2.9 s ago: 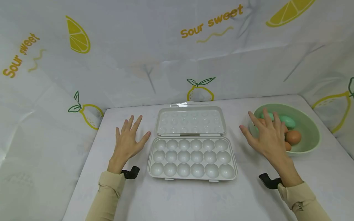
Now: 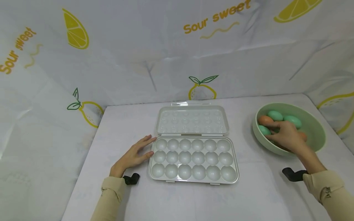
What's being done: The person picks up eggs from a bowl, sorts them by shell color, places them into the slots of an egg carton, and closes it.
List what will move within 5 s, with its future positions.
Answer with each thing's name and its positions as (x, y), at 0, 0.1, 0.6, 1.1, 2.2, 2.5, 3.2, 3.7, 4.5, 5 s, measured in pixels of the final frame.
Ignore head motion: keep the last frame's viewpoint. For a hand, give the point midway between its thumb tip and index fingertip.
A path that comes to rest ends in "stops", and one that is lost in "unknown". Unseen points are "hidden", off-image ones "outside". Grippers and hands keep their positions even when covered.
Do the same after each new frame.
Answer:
green egg: (264, 131) (264, 130) (264, 123) (259, 116) (199, 126) (177, 130) (161, 142) stops
right hand: (270, 131) (270, 130) (269, 124) (265, 116) (201, 126) (179, 130) (162, 142) (162, 145) (162, 146) (164, 144)

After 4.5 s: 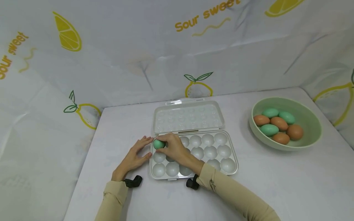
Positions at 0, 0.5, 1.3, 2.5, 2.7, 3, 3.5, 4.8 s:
green egg: (269, 130) (269, 130) (269, 130) (269, 130) (269, 130) (269, 130) (267, 131) (255, 116)
right hand: (159, 146) (161, 143) (186, 132) (275, 121) (278, 123) (276, 128) (269, 134) (259, 117)

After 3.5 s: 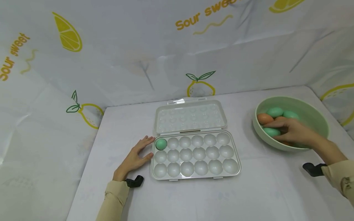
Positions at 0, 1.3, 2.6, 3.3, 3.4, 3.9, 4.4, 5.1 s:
green egg: (272, 132) (258, 116) (206, 130) (182, 137) (180, 138) (173, 142) stops
right hand: (273, 134) (263, 117) (209, 131) (185, 139) (182, 139) (175, 143) stops

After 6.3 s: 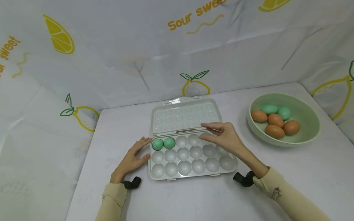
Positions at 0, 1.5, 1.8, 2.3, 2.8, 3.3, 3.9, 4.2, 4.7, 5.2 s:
green egg: (269, 109) (269, 109) (271, 109) (272, 111) (276, 105) (262, 100) (233, 105) (221, 112) (206, 121) (199, 128)
right hand: (206, 132) (273, 110) (273, 108) (272, 109) (277, 104) (266, 98) (236, 103) (223, 110) (209, 121) (201, 129)

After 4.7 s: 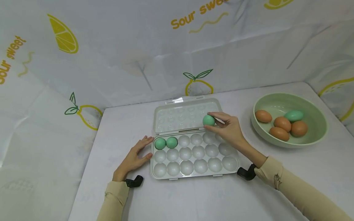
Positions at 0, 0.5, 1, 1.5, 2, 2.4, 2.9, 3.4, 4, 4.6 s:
green egg: (209, 121) (202, 128) (190, 136) (185, 139) stops
right hand: (212, 121) (204, 128) (192, 136) (186, 139) (186, 141) (186, 141) (186, 139) (197, 136) (222, 124) (252, 113)

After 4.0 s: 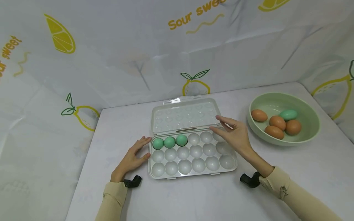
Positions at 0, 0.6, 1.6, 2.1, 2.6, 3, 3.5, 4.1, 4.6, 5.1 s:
green egg: (288, 115) (288, 115) (288, 115) (288, 115) (285, 115) (283, 112) (290, 103) (278, 101) (259, 107) (241, 112)
right hand: (219, 123) (248, 112) (287, 112) (293, 116) (290, 117) (288, 114) (295, 103) (285, 101) (266, 107) (247, 112)

